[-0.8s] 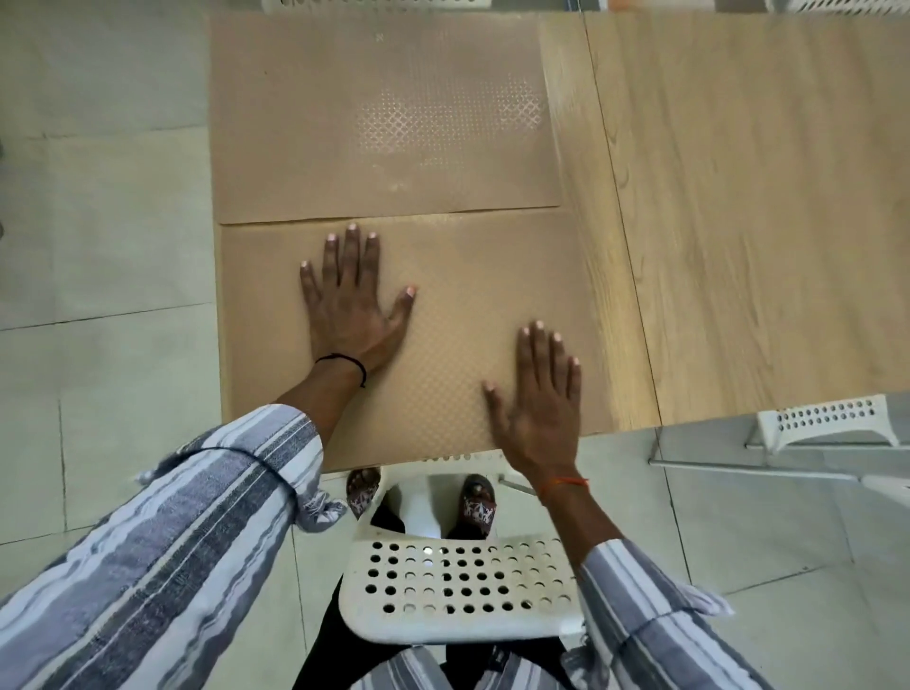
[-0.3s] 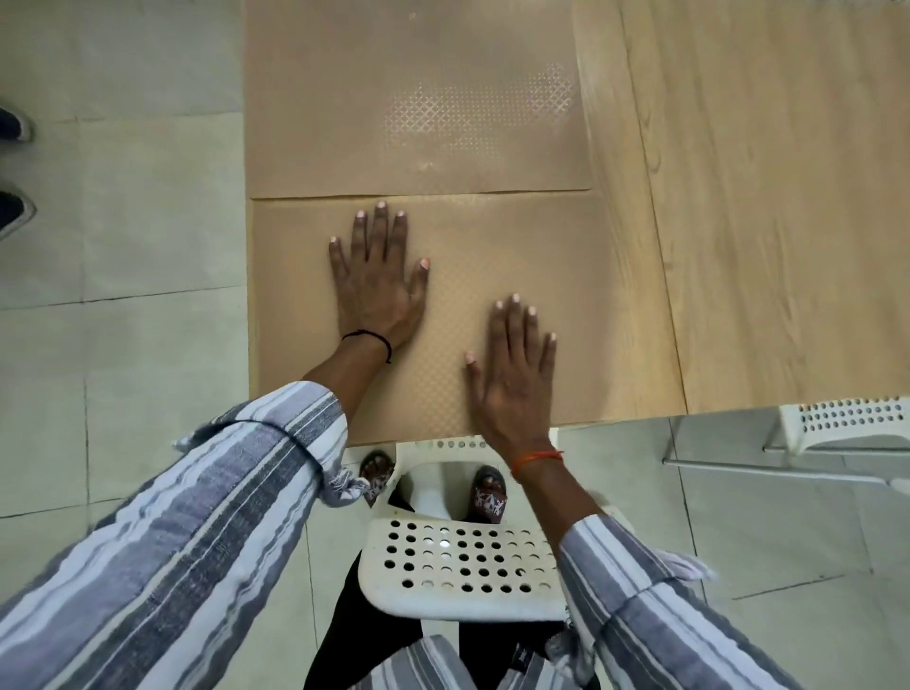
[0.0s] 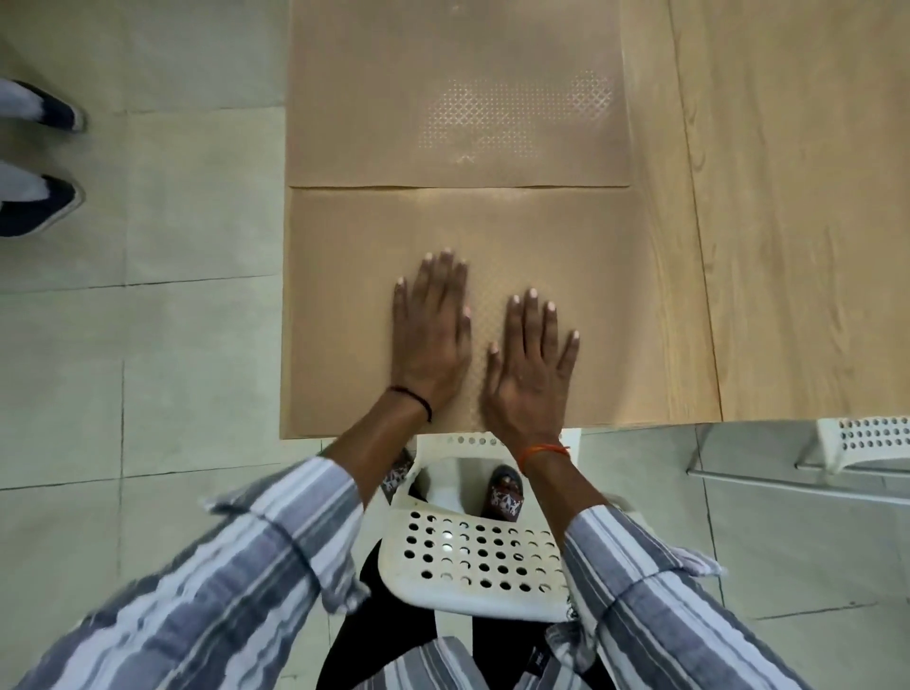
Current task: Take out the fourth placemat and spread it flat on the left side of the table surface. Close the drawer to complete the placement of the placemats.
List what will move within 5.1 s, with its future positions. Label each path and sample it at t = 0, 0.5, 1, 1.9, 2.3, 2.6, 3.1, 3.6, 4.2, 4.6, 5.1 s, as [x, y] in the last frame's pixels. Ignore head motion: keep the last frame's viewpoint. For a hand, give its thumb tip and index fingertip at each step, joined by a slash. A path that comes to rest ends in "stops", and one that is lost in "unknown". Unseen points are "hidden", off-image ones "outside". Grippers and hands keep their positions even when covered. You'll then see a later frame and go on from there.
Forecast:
left hand: [462, 309]/[456, 261] [359, 350]/[341, 299] [378, 279]/[366, 244] [323, 254]/[291, 222] [340, 264]/[322, 233] [356, 230]/[337, 184] [389, 276]/[372, 212] unknown
right hand: [501, 347]/[523, 300] [498, 347]/[523, 306] [439, 314]/[460, 267] [441, 313]/[460, 268] [434, 303]/[452, 271] [420, 267]/[437, 228] [538, 317]/[572, 214] unknown

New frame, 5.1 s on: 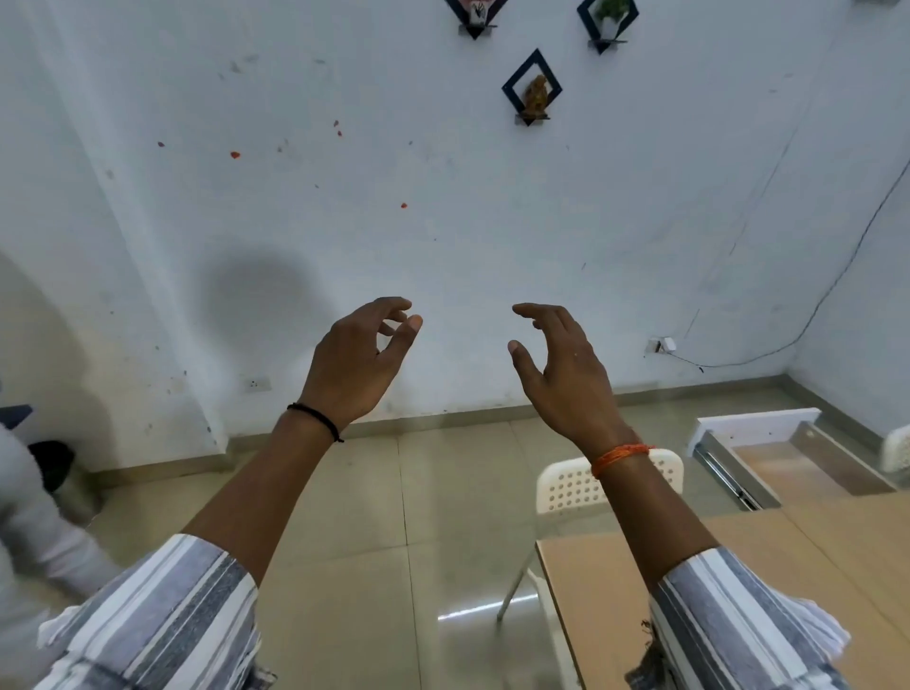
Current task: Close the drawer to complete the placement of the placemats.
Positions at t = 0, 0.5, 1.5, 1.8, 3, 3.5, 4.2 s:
white-fronted wooden drawer: [779, 461] [779, 461] [779, 461] [779, 461] [794, 454] [804, 488] [841, 529]
left hand: [415, 317]/[413, 305] [413, 226]/[420, 225] [608, 212]/[616, 217] [668, 229]/[675, 234] [808, 398]/[795, 392] [846, 428]/[828, 438] outside
right hand: [515, 340]/[518, 309] [463, 259]/[471, 241] [637, 243]/[650, 232] [690, 259]/[705, 251] [740, 407]/[737, 402] [762, 427]/[754, 439] [840, 506]/[829, 518]

